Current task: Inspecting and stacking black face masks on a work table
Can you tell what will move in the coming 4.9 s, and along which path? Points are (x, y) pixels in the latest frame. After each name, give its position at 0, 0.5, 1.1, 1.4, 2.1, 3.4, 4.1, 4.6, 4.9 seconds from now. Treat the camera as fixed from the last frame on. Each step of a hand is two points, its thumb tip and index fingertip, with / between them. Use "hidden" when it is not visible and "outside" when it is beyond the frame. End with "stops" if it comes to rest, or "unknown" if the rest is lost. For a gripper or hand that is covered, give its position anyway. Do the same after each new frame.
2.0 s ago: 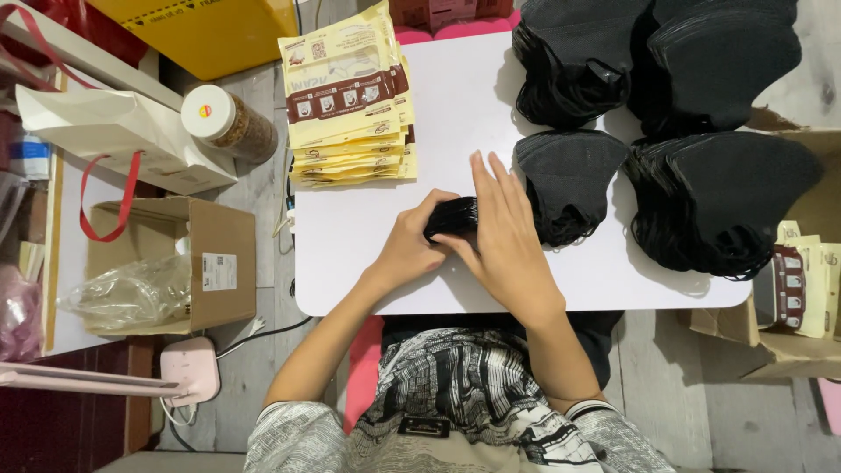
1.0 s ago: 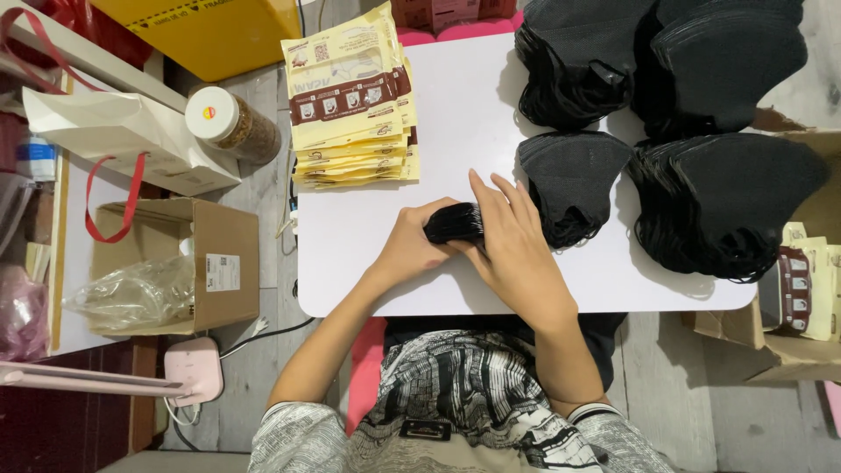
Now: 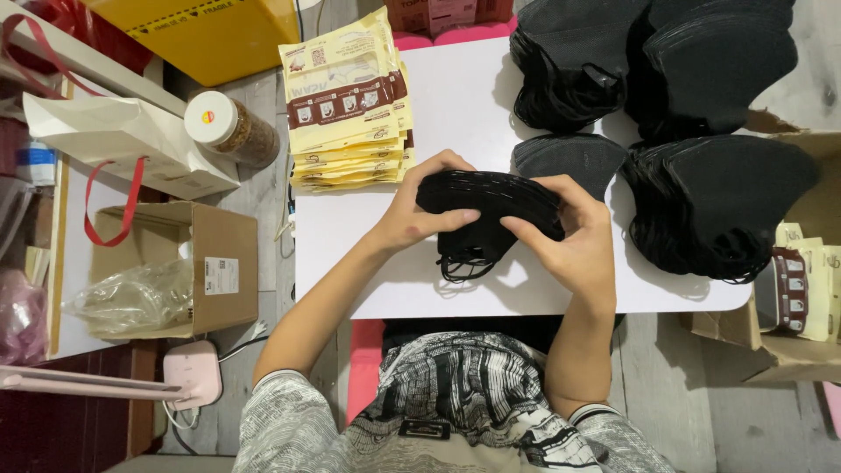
stack of black face masks: (486, 213) (491, 210) (496, 186) (484, 180) (500, 208) (466, 164) (467, 168) (468, 171) (468, 176)
left hand: (477, 216)/(476, 177) (470, 230)/(492, 211) (479, 214)/(495, 203) (470, 196)/(475, 185) (484, 223)/(469, 221) (448, 183)/(425, 193) stops
right hand: (503, 219)/(521, 190) (510, 206)/(530, 188) (512, 191)/(540, 159) (505, 192)/(539, 150) (503, 207)/(526, 179) (490, 203)/(487, 194) (490, 208)/(492, 196) (490, 211)/(498, 183) (485, 211)/(491, 197)

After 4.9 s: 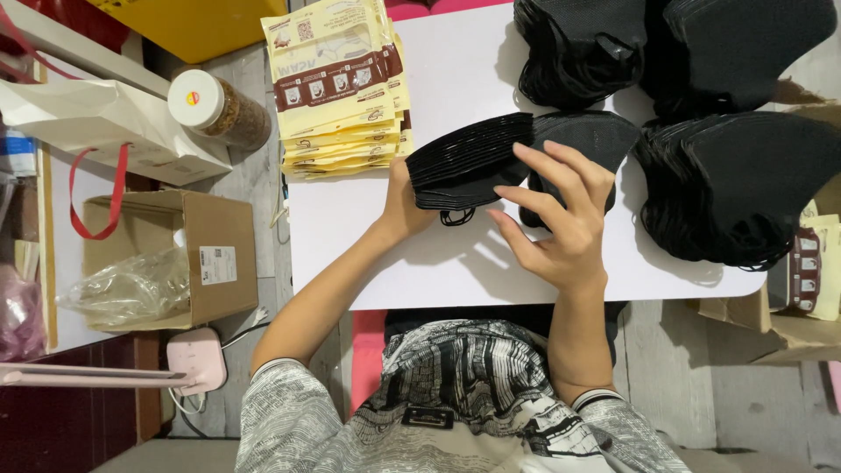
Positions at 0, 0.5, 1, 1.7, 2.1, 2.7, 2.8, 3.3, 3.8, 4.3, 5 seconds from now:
stack of black face masks: (469, 163) (470, 169) (467, 167) (467, 171) (470, 177) (467, 178) (467, 177) (469, 183) (474, 190) (469, 187) (481, 193)
left hand: (451, 172)/(423, 187) (449, 164)/(429, 186) (457, 161)/(441, 182) (473, 158)/(475, 150) (474, 172)/(480, 137) (476, 175)/(478, 132) (476, 174)/(477, 131) (476, 178)/(480, 135) (473, 181)/(485, 146) (469, 172)/(486, 144) (490, 197)/(498, 171)
right hand: (488, 203)/(495, 188) (495, 206)/(509, 181) (489, 224)/(504, 168) (489, 227)/(505, 176) (503, 223)/(511, 161) (507, 233)/(499, 181) (507, 233)/(500, 181) (509, 236)/(503, 181) (511, 232)/(518, 166) (512, 230)/(505, 172) (479, 239)/(518, 173)

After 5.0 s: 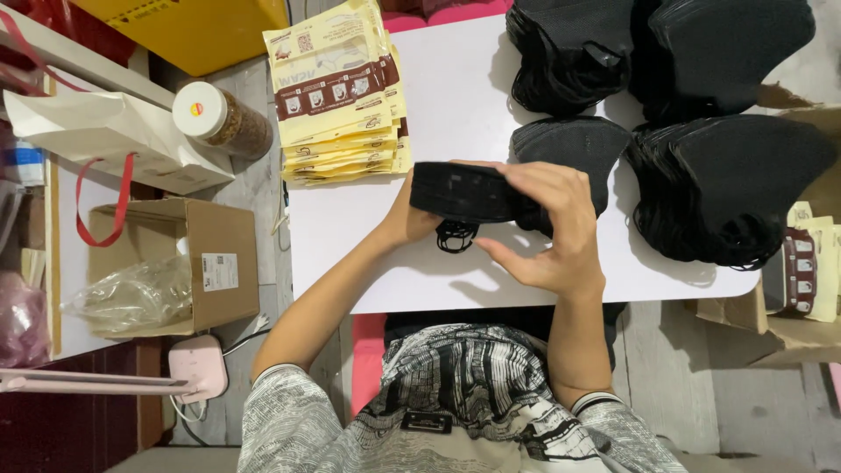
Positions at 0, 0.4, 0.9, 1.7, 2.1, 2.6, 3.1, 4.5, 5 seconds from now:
stack of black face masks: (473, 194) (481, 201) (513, 243) (460, 268) (469, 237) (463, 227) (460, 242) (487, 258) (488, 264)
left hand: (483, 199)/(490, 174) (489, 228)/(496, 208) (437, 296)/(467, 183) (452, 261)/(447, 247) (473, 247)/(456, 219) (467, 253)/(454, 217) (471, 258)/(458, 233) (489, 279)/(483, 239) (501, 288)/(490, 246)
right hand: (470, 238)/(507, 174) (491, 212)/(523, 191) (504, 239)/(506, 189) (526, 216)/(482, 199) (462, 269)/(480, 181) (446, 264)/(464, 176) (467, 261)/(454, 211) (484, 274)/(509, 269) (477, 284)/(492, 256)

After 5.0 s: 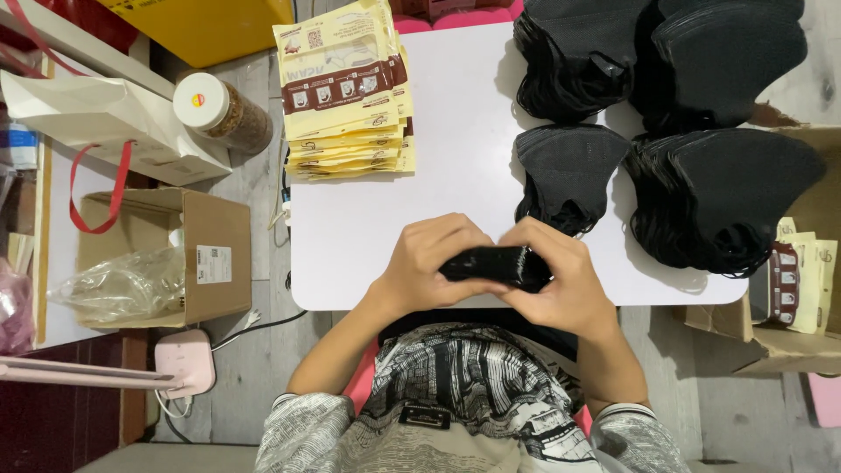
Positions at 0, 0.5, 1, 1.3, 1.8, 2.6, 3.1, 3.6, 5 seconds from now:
stack of black face masks: (495, 265) (485, 259) (488, 241) (490, 240) (509, 235) (478, 262) (487, 258) (485, 242) (516, 260)
yellow and brown mask pouch: (336, 72) (336, 72) (336, 72) (336, 72) (343, 73) (422, 106) (476, 150) (475, 131) (451, 242)
left hand: (508, 289)/(498, 248) (499, 275)/(478, 241) (480, 247)/(469, 224) (475, 262)/(471, 221) (337, 122)/(343, 109) (407, 172)/(416, 166) (441, 227)/(460, 216) (433, 185)/(442, 185) (478, 273)/(443, 196)
right hand: (484, 284)/(498, 257) (466, 273)/(475, 241) (480, 256)/(502, 243) (477, 260)/(501, 238) (500, 252)/(526, 243) (464, 280)/(484, 254) (483, 278)/(497, 233) (482, 250)/(497, 209) (491, 253)/(506, 233)

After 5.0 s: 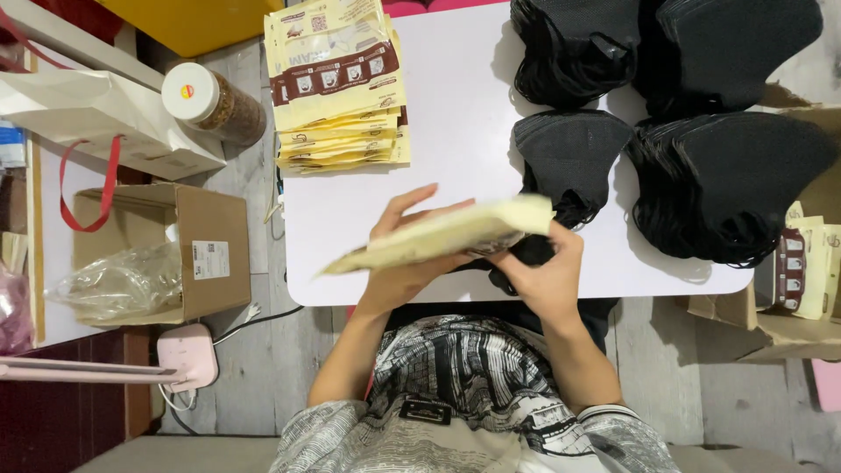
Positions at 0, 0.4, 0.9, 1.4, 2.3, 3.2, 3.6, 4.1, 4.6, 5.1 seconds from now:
stack of black face masks: (515, 250) (495, 208) (475, 191) (493, 205) (452, 265) (466, 225) (463, 231) (485, 235) (480, 236) (461, 227)
yellow and brown mask pouch: (447, 234) (477, 189) (467, 176) (489, 196) (409, 232) (456, 231) (453, 235) (441, 228) (446, 225) (456, 230)
left hand: (475, 265)/(437, 185) (511, 245)/(485, 206) (506, 262)/(490, 211) (515, 262)/(511, 231) (408, 267)/(438, 233) (489, 321)/(524, 289) (444, 273)/(445, 250) (493, 255)/(482, 230) (500, 277)/(481, 227) (463, 256)/(448, 224)
right hand: (489, 243)/(504, 222) (493, 230)/(506, 205) (497, 243)/(499, 209) (493, 255)/(485, 216) (486, 275)/(483, 263) (522, 223)/(502, 215) (525, 226)/(493, 217) (514, 231)/(485, 218) (502, 237)/(497, 219) (509, 231)/(505, 229)

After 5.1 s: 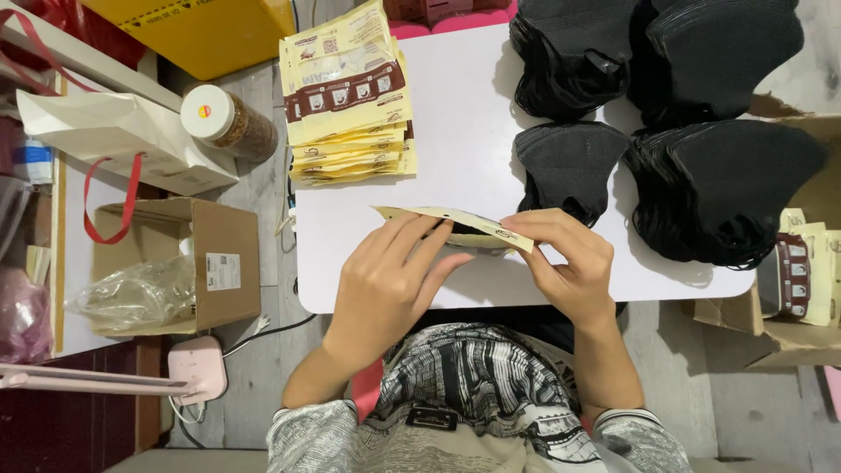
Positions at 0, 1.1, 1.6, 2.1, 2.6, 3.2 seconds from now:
yellow and brown mask pouch: (457, 230) (463, 245) (459, 246) (479, 271) (499, 280) (510, 305)
left hand: (465, 257)/(450, 227) (460, 276)/(446, 249) (425, 265)/(429, 257) (425, 278)/(424, 294) (449, 289)/(453, 287) (494, 358)/(490, 279)
right hand: (509, 234)/(505, 232) (520, 237)/(509, 244) (492, 251)/(491, 250) (519, 261)/(518, 267) (533, 265)/(524, 273) (562, 322)/(553, 318)

